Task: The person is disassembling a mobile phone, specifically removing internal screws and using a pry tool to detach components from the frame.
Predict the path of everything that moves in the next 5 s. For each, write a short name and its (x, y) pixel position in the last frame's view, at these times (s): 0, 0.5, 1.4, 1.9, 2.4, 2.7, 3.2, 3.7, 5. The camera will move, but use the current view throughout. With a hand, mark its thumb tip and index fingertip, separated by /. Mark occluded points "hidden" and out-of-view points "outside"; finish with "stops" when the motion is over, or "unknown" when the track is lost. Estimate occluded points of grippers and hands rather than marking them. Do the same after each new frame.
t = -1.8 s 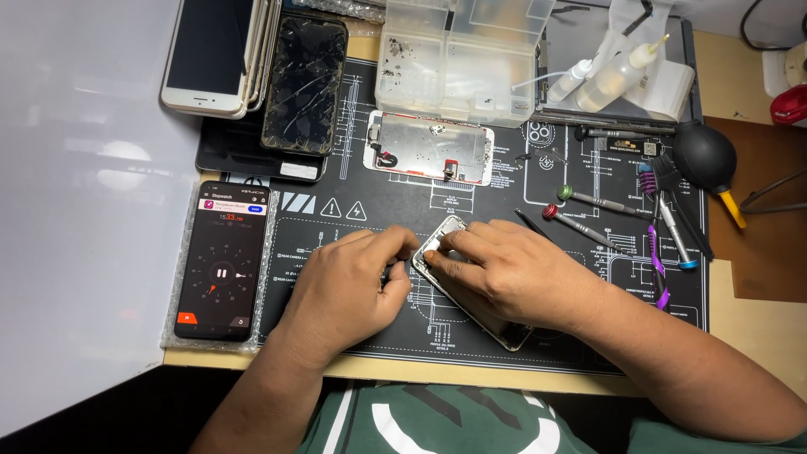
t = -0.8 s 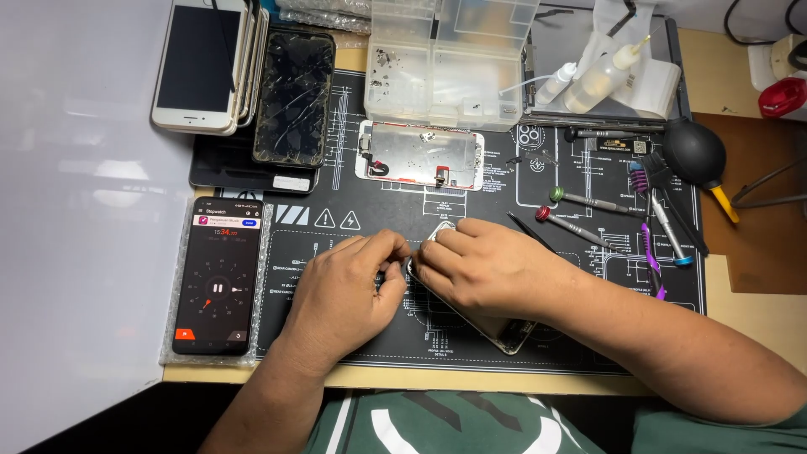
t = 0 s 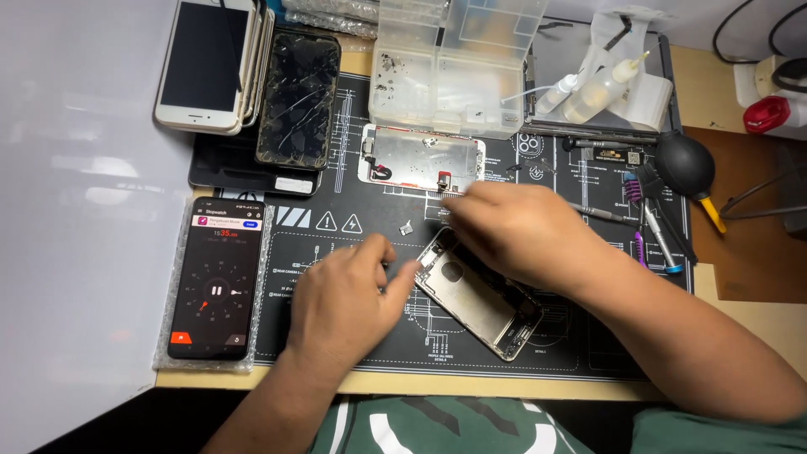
opened phone housing: (477, 296) (450, 297) (434, 286) (430, 281) stops
black tweezers: (544, 243) (544, 243) (548, 243) (526, 205) (482, 117) (491, 145) (474, 159) (476, 160) (522, 253)
left hand: (409, 268)/(391, 262) (465, 333)/(429, 232) (430, 330)/(433, 246) (434, 320)/(434, 243) (435, 320)/(433, 246) (435, 321)/(435, 243) (437, 319)/(436, 246) (436, 321)/(437, 248) (452, 311)/(421, 236)
right hand: (458, 225)/(460, 216) (488, 324)/(480, 288) (544, 248)/(554, 251) (519, 223)/(525, 200) (464, 147)/(456, 134) (459, 153)/(465, 146) (446, 165)/(445, 162) (449, 164)/(451, 162) (487, 249)/(490, 245)

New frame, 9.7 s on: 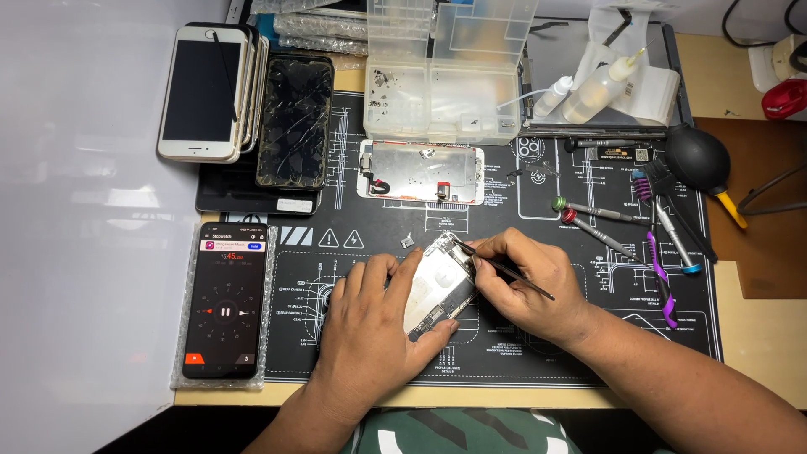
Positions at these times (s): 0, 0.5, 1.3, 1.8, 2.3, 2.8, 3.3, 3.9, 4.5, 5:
black tweezers: (506, 270) (503, 269) (505, 271) (505, 272) (559, 238) (536, 254) (526, 254) stops
red-capped silver screwdriver: (599, 235) (599, 235) (599, 235) (599, 235) (599, 235) (599, 235) (591, 237) (573, 221) (490, 183) (436, 178)
left hand: (454, 321)/(418, 250) (454, 324)/(419, 249) (453, 323)/(419, 252) (454, 323)/(418, 250) (458, 339)/(417, 253) stops
right hand: (482, 261)/(481, 259) (477, 262)/(480, 258) (480, 264)/(481, 264) (480, 263)/(482, 265) (527, 234)/(523, 225) (553, 296)/(521, 268) (590, 245)/(610, 247) (579, 219)/(543, 215) (483, 188)/(474, 175) (439, 186)/(434, 175)

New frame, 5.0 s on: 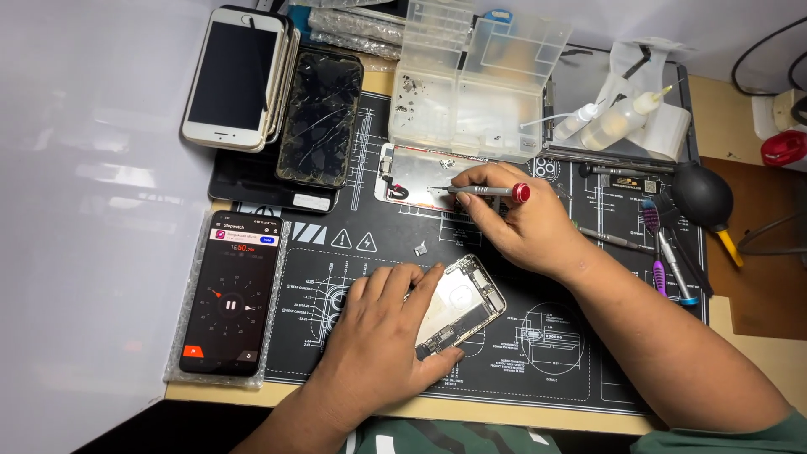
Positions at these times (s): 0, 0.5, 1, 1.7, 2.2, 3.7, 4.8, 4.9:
red-capped silver screwdriver: (483, 190) (480, 195) (498, 297) (499, 303) (504, 305) (553, 262) (511, 256) (503, 259)
left hand: (462, 353)/(440, 269) (463, 353)/(440, 268) (422, 290)/(415, 267) (418, 292)/(420, 284) (422, 293)/(423, 286) (456, 309)/(480, 265) (455, 294)/(470, 277) (457, 295)/(470, 279)
right hand: (466, 197)/(460, 186) (463, 202)/(457, 189) (477, 297)/(464, 285) (477, 308)/(464, 296) (475, 306)/(464, 299) (511, 263)/(511, 261) (482, 255)/(480, 251) (485, 255)/(476, 252)

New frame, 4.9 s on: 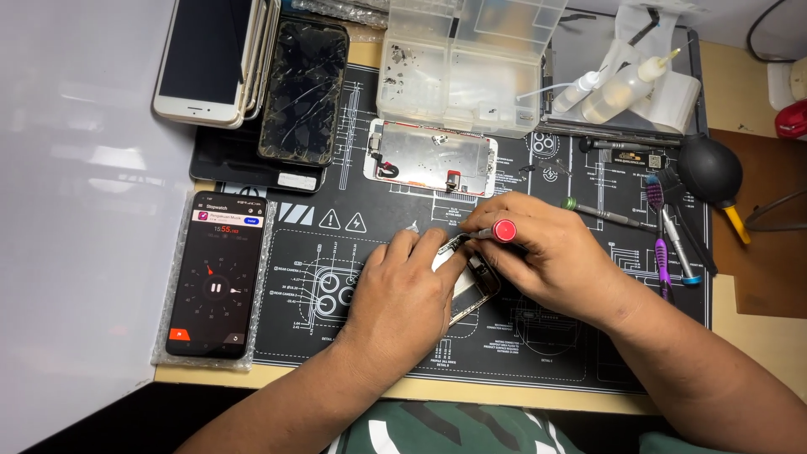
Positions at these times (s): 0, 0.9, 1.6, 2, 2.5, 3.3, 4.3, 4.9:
opened phone housing: (444, 288) (444, 285) (445, 284) (446, 283) (446, 285) (433, 300) stops
red-capped silver screwdriver: (484, 235) (483, 226) (485, 220) (483, 224) (486, 224) (608, 179) (565, 235) (608, 213)
left hand: (448, 276)/(462, 260) (446, 278)/(472, 242) (445, 279)/(465, 249) (447, 278)/(473, 243) (446, 279)/(471, 244) (447, 265)/(461, 227) (409, 243)/(406, 235) (399, 239)/(403, 218)
right hand: (476, 234)/(466, 231) (504, 233)/(492, 211) (500, 223)/(497, 191) (487, 224)/(492, 200) (494, 227)/(499, 197) (585, 186)/(594, 165) (573, 257)/(579, 248) (576, 214)/(572, 213)

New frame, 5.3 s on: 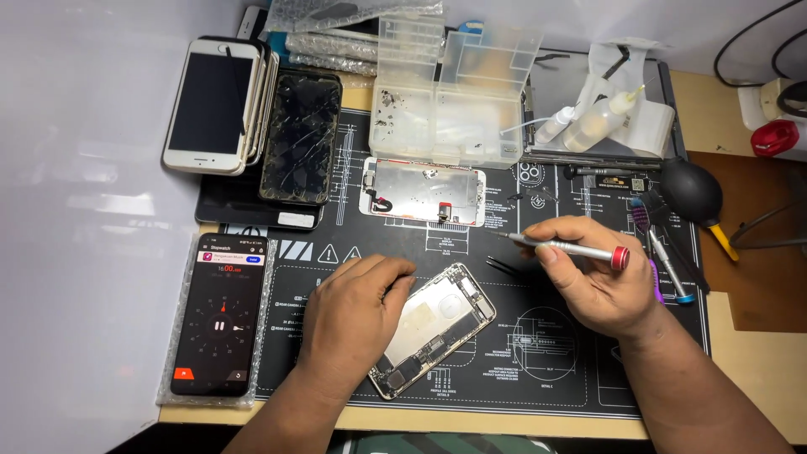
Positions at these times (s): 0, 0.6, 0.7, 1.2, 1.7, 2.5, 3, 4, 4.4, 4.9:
red-capped silver screwdriver: (570, 248) (568, 250) (564, 252) (566, 252) (563, 253) (562, 253) (559, 253) (460, 197) (464, 203) (465, 243)
left hand: (407, 283)/(410, 275) (387, 270)/(393, 257) (413, 281)/(412, 285) unknown
right hand: (546, 252)/(535, 236) (533, 251)/(529, 236) (529, 251)/(520, 244) (530, 253)/(522, 244) (529, 255)/(522, 246) (525, 251)/(520, 241) (523, 246)/(515, 238) (442, 203)/(437, 195) (444, 209)/(439, 200) (440, 255)/(431, 246)

